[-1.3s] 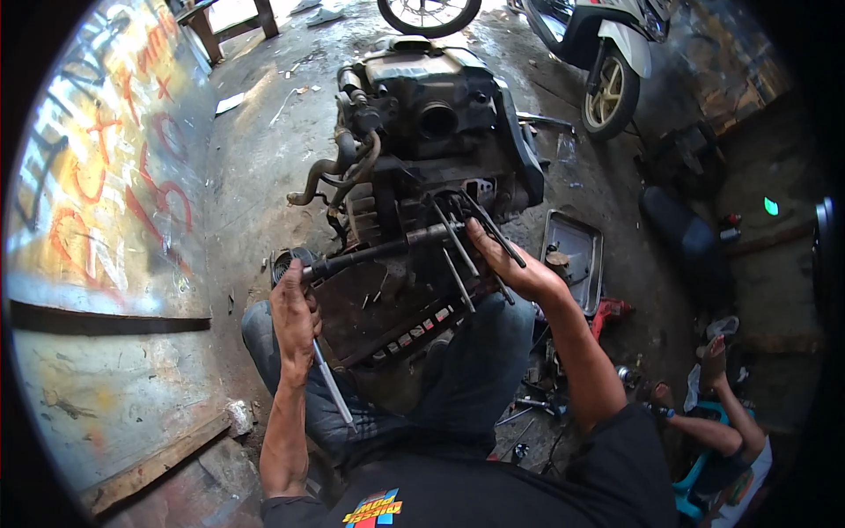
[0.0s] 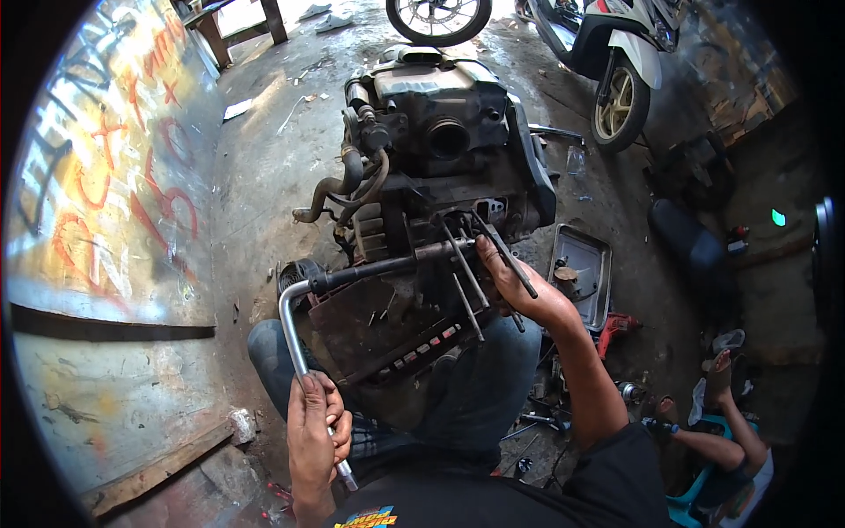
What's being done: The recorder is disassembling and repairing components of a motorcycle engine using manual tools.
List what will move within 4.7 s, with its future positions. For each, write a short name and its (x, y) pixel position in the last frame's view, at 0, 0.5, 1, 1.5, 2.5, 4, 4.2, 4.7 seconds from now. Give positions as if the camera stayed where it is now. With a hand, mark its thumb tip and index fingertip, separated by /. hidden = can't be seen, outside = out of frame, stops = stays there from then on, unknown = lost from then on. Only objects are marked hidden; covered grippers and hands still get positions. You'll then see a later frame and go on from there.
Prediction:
left hand: (306, 376)/(335, 387) (320, 363)/(335, 385) (303, 357)/(334, 356) (317, 345)/(314, 331) (303, 350)/(331, 358) (317, 234)/(309, 255) (321, 234)/(312, 256) (318, 234)/(308, 271)
right hand: (488, 248)/(482, 257) (482, 242)/(483, 278) (485, 244)/(477, 262) (488, 251)/(482, 257) (481, 280)/(480, 263) (483, 276)/(483, 269) (481, 276)/(484, 263) (486, 282)/(490, 268)

